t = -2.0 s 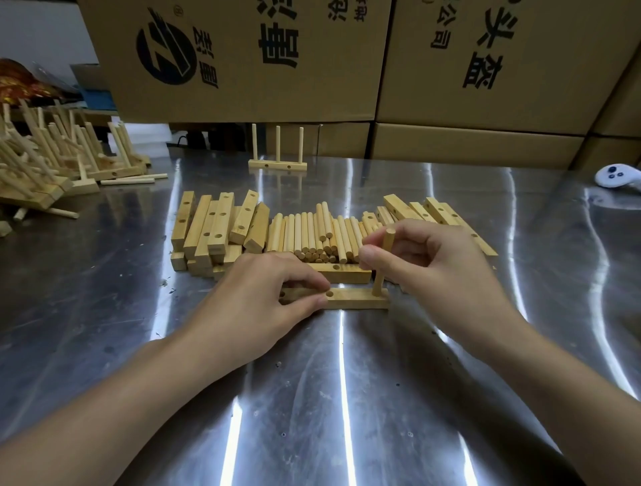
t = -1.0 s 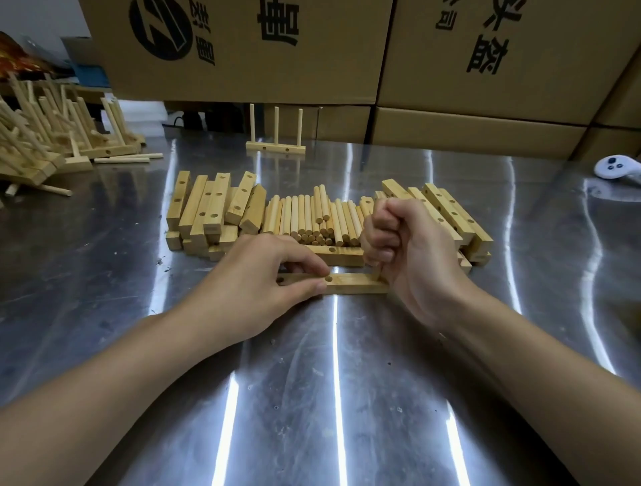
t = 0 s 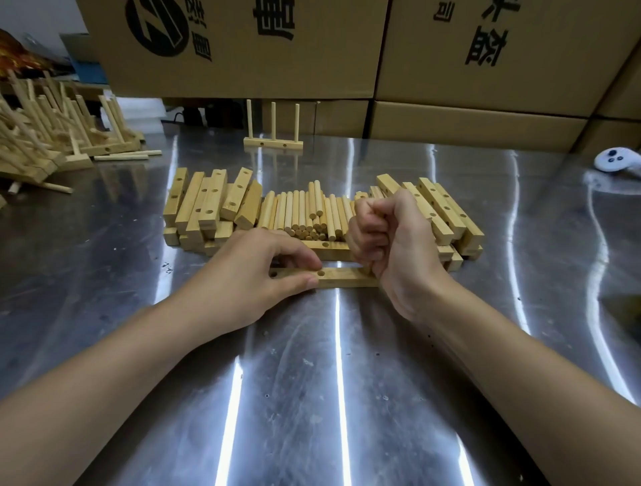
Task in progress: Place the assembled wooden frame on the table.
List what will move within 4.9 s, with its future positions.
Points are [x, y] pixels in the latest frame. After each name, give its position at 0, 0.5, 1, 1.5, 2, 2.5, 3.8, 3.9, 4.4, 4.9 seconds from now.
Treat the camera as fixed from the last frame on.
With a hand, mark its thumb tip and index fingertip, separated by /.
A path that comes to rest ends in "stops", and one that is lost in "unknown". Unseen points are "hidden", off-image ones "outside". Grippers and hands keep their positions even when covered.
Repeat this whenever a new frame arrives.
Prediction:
darker wooden dowel: [375, 243] [375, 240] [377, 240] [375, 240] [374, 240] [388, 246] [377, 239] [377, 239] [377, 239] [397, 258]
pale wooden dowel: hidden hidden hidden hidden hidden hidden [310, 216] [308, 221] [359, 168] [454, 144]
left hand: [320, 281]/[324, 268] [320, 279]/[323, 266] [321, 280]/[326, 267] [321, 279]/[326, 263] [324, 273]/[326, 260] [334, 279]/[336, 269] [293, 177]/[325, 185] [293, 174]/[319, 179] [305, 205]/[324, 195] [384, 281]/[397, 223]
right hand: [376, 205]/[385, 231] [340, 207]/[383, 234] [346, 226]/[380, 228] [348, 232]/[384, 228] [385, 156]/[377, 161] [308, 206]/[301, 164] [306, 293]/[323, 128] [301, 289]/[331, 134] [372, 210]/[369, 192] [471, 171]/[450, 166]

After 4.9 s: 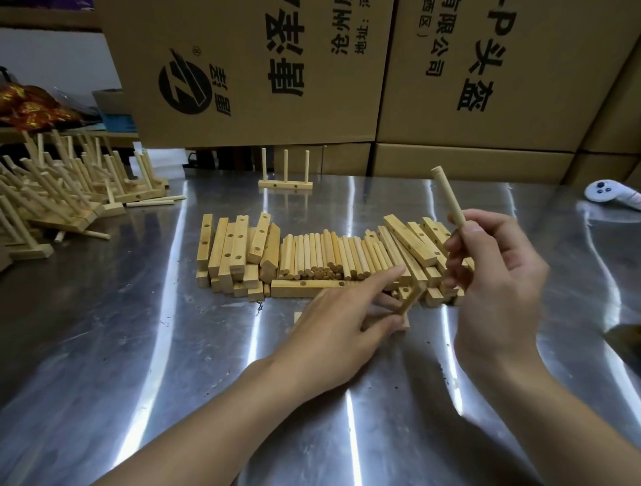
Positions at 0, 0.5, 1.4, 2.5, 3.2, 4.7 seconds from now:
wooden base bar with holes: [353, 321] [389, 319] [369, 323] [365, 323] [366, 324] [338, 319]
darker wooden dowel: [410, 301] [352, 272] [328, 292] [328, 292] [327, 293] [294, 289]
pale wooden dowel: [453, 205] [438, 221] [375, 288] [370, 290] [374, 291] [341, 291]
left hand: [398, 319]/[407, 266] [352, 292]/[352, 285] [343, 323]/[339, 310] [342, 323]/[338, 313] [342, 322]/[339, 312] [312, 322]/[306, 313]
right hand: [468, 227]/[451, 224] [445, 230]/[443, 225] [379, 279]/[364, 275] [376, 285]/[362, 290] [362, 291]/[362, 282] [395, 223]/[392, 253]

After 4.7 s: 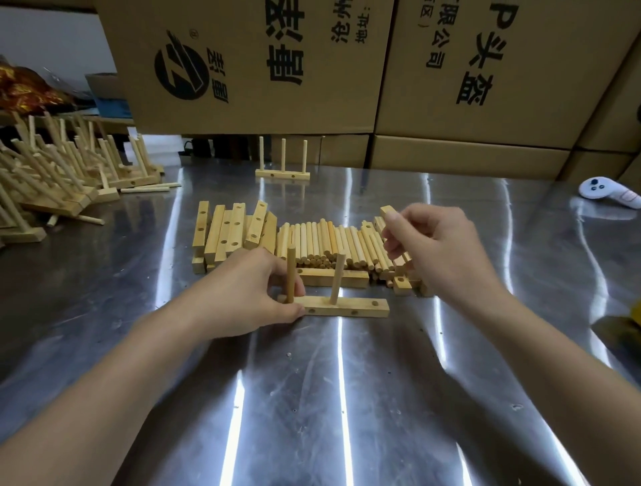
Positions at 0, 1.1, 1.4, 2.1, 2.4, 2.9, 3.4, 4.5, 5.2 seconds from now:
pale wooden dowel: hidden [381, 245] [378, 248] [370, 263] [367, 263] [361, 260] [386, 226] [379, 271] [376, 271]
right hand: [392, 212]/[388, 242] [408, 219]/[390, 217] [401, 222]/[384, 221] [379, 242]/[369, 234] [364, 257]/[364, 227] [360, 262]/[353, 251] [390, 239]/[376, 231] [373, 268]/[372, 282] [383, 238]/[360, 258]

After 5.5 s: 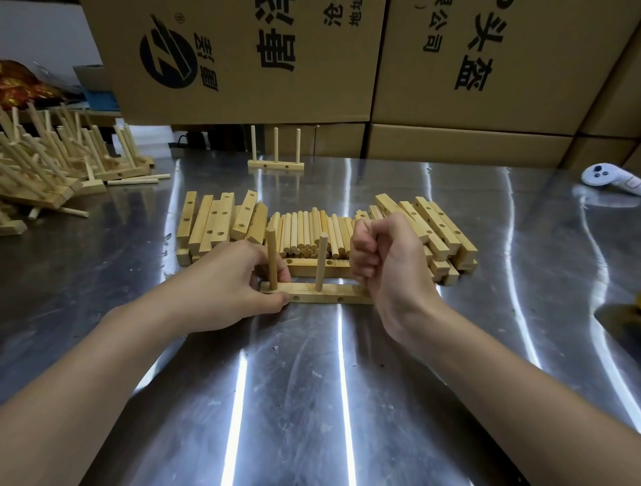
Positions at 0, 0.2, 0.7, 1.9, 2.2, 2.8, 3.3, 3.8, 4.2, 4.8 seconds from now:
darker wooden dowel: [272, 259] [272, 259] hidden hidden hidden hidden hidden [273, 273] [272, 262] [273, 262]
pale wooden dowel: [322, 262] [320, 262] [321, 264] [321, 262] [321, 270] [320, 279] [320, 273] [321, 268] [319, 259] [320, 263]
left hand: [293, 295]/[288, 288] [292, 295]/[287, 287] [345, 250]/[334, 219] [337, 243]/[335, 224] [384, 220]/[367, 205] [385, 246]/[364, 244] [385, 245]/[373, 241] [381, 246]/[368, 243] [346, 233]/[341, 199] [285, 248]/[281, 242]
right hand: [373, 229]/[375, 253] [368, 229]/[375, 258] [368, 231]/[379, 255] [368, 251]/[359, 247] [363, 262]/[353, 248] [360, 267]/[356, 267] [364, 264]/[358, 262] [356, 268]/[350, 262] [353, 263]/[353, 269] [352, 271]/[354, 275]

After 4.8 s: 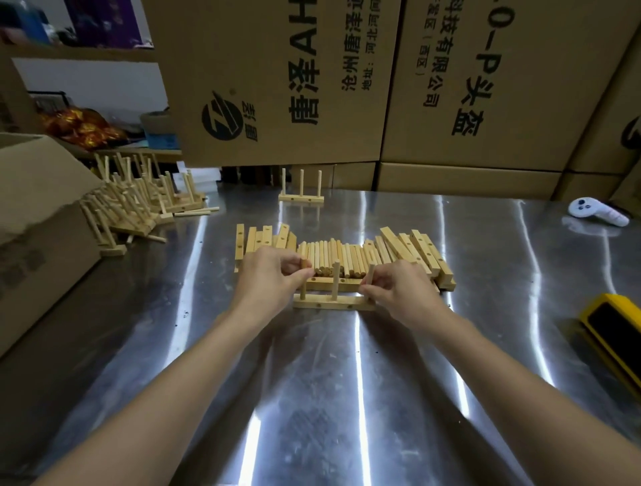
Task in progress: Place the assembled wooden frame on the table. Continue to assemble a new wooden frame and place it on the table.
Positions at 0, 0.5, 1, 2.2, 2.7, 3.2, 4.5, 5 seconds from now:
wooden base bar with holes: [335, 303] [349, 249] hidden hidden [346, 201] stops
darker wooden dowel: [303, 280] [316, 225] hidden hidden [330, 184] stops
pale wooden dowel: [335, 281] [352, 222] hidden hidden [347, 185] stops
pale wooden dowel: [369, 281] [385, 219] hidden hidden [365, 186] stops
wooden base bar with holes: [266, 240] [266, 240] [266, 240] [266, 240] [266, 240] [266, 240] [348, 246] [346, 307]
right hand: [359, 287]/[360, 290] [378, 230]/[377, 230] unknown

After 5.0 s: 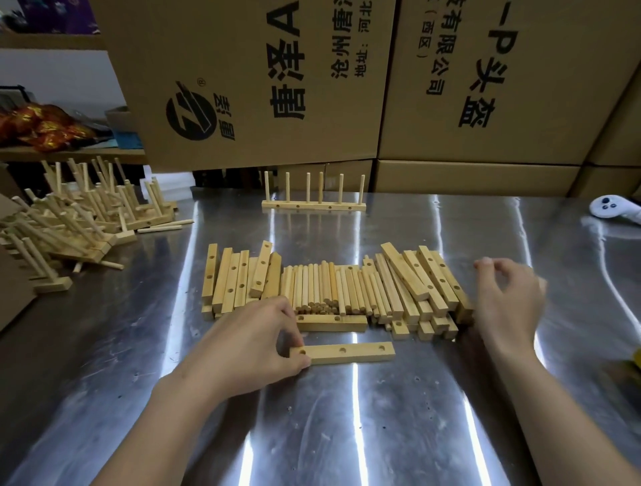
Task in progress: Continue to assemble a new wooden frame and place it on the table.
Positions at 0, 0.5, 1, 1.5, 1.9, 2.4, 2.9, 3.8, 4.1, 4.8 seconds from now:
wooden base bar with holes: [343, 353] [338, 352] [338, 352] [338, 352] [338, 352] [338, 352] [340, 354] [364, 360] stops
pale wooden dowel: hidden hidden hidden [390, 268] [366, 279] [367, 279] [374, 308] [359, 317] [336, 333] [335, 331]
left hand: [316, 358]/[304, 349] [376, 399]/[364, 404] [377, 400]/[362, 403] [347, 298]/[342, 298] [332, 294]/[333, 281] [339, 300]/[341, 293] [339, 360]/[338, 334] [336, 367]/[338, 350] [330, 367]/[331, 354] [330, 366]/[331, 354]
right hand: [488, 259]/[473, 263] [370, 318]/[375, 291] [381, 327]/[381, 305] [424, 254]/[415, 255] [405, 267]/[390, 266] [384, 283]/[376, 271] [376, 300]/[371, 298] [362, 311]/[356, 308] [340, 328]/[333, 324] [334, 329]/[335, 328]

